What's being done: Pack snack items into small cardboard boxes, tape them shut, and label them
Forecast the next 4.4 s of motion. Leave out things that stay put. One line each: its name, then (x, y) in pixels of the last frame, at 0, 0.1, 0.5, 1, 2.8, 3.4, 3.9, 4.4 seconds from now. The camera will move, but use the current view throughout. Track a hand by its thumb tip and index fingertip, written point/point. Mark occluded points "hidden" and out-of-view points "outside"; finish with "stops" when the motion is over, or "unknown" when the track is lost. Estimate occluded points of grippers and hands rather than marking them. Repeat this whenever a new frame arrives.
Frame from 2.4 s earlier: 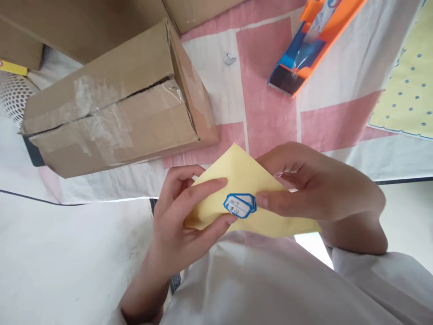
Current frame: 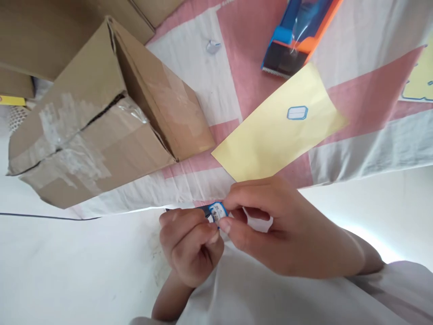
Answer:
small brown cardboard box: (108, 122) (108, 122) (108, 122) (108, 122) hidden (124, 158) (173, 123) (166, 129)
blue-bordered white label: (216, 213) (228, 209) (219, 195) (199, 124) hidden hidden hidden hidden
blue-bordered white label: hidden hidden hidden hidden (64, 203) (116, 200) (122, 195) (115, 188)
left hand: (216, 223)/(216, 236) (230, 225)/(225, 220) (217, 197)/(210, 200) (143, 235)/(64, 172) (102, 271)/(102, 282) (118, 208)/(111, 201) (125, 204)/(118, 203) (111, 199)/(113, 199)
right hand: (224, 227)/(246, 235) (237, 215)/(247, 225) (235, 185)/(236, 199) (221, 113)/(203, 119) unknown

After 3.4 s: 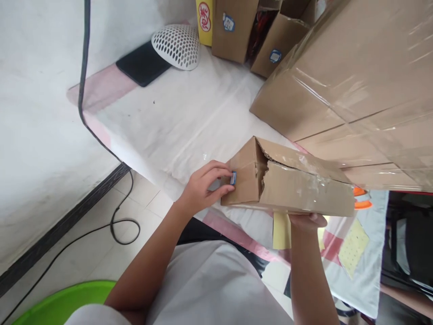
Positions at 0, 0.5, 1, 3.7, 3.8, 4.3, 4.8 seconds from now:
small brown cardboard box: (288, 181) (288, 181) (286, 181) hidden outside hidden hidden
small brown cardboard box: (233, 29) (233, 29) (233, 29) hidden hidden hidden outside
blue-bordered white label: (233, 178) (233, 178) (215, 160) (310, 225) stops
left hand: (234, 187)/(235, 177) (227, 184)/(233, 182) (209, 165)/(211, 166) (283, 251)/(311, 249) (282, 249)/(309, 248) (287, 250)/(310, 248) (270, 55)/outside
right hand: (309, 208)/(303, 192) (309, 208)/(305, 189) (305, 210)/(295, 196) unknown

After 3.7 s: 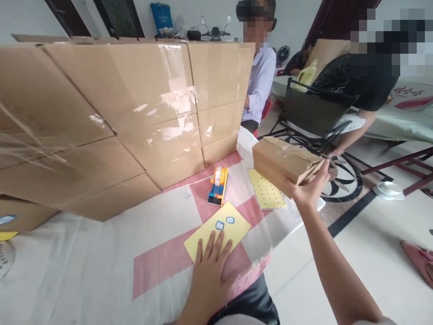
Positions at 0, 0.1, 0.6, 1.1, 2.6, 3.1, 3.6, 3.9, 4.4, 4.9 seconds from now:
small brown cardboard box: hidden hidden hidden outside (151, 238) (138, 239) (137, 242) (126, 244) (110, 252) (125, 243)
yellow snack box: (7, 236) (7, 236) (7, 236) hidden outside outside outside (113, 242) (109, 245) (109, 245)
left hand: (228, 269)/(232, 243) (229, 267)/(234, 241) (230, 262)/(234, 240) (21, 224)/outside outside unknown

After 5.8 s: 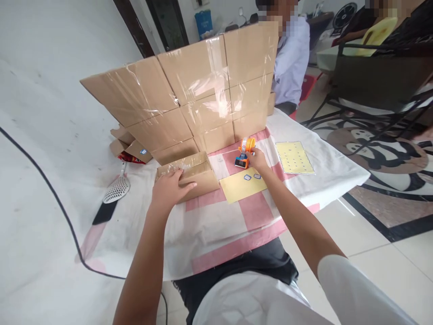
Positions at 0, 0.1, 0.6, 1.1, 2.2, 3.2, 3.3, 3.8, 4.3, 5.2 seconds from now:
orange and blue tape dispenser: (246, 153) (244, 154) (230, 157) (242, 154) (256, 162) (248, 150) stops
strip of clear tape: hidden hidden hidden hidden hidden (190, 175) (179, 170) (180, 169) (184, 173) hidden
left hand: (193, 182)/(184, 172) (194, 180)/(183, 172) (230, 177)/(232, 177) (235, 179)/(235, 182) (243, 199)/(245, 204) (191, 194)/(187, 187) (182, 193)/(175, 187) (194, 185)/(192, 173) (200, 188)/(200, 182) (251, 199)/(251, 187)
right hand: (246, 149)/(247, 154) (244, 149)/(247, 156) (236, 163)/(233, 167) (249, 146)/(251, 158) (261, 146)/(256, 159) (196, 166)/(197, 173) (186, 156)/(188, 163) (188, 167)/(190, 165) (247, 163)/(249, 166) (254, 176)/(257, 180)

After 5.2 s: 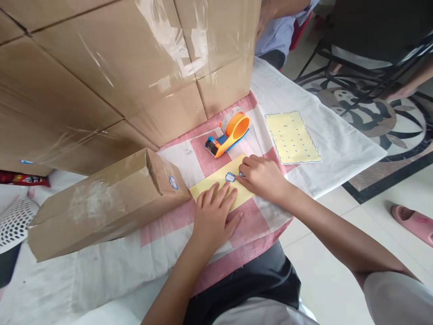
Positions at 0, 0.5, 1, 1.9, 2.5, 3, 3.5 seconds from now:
small brown cardboard box: (112, 200) (112, 200) (112, 200) (112, 200) (116, 197) (118, 230) (319, 59)
blue-bordered white label: (242, 172) hidden hidden (184, 175) (171, 185) (180, 224) (180, 224)
left hand: (239, 210)/(237, 190) (240, 209)/(238, 190) (239, 209)/(238, 192) (141, 225)/(107, 201) (139, 216)/(113, 202) (129, 250)/(89, 258) (203, 234)/(207, 219)
right hand: (240, 172)/(245, 176) (249, 169)/(247, 174) (247, 170)/(248, 175) (186, 178)/(180, 178) (184, 212)/(167, 188) (176, 249)/(165, 172) (305, 82)/(360, 40)

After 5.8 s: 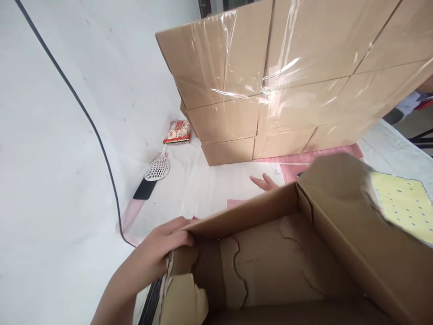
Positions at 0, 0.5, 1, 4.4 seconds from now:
small brown cardboard box: (291, 262) (276, 211) (257, 179) (234, 194)
red snack packet: hidden hidden (140, 198) (233, 192)
left hand: (188, 240)/(194, 254) (195, 204)/(200, 202) (139, 194)/(110, 157) (202, 177)/(199, 178)

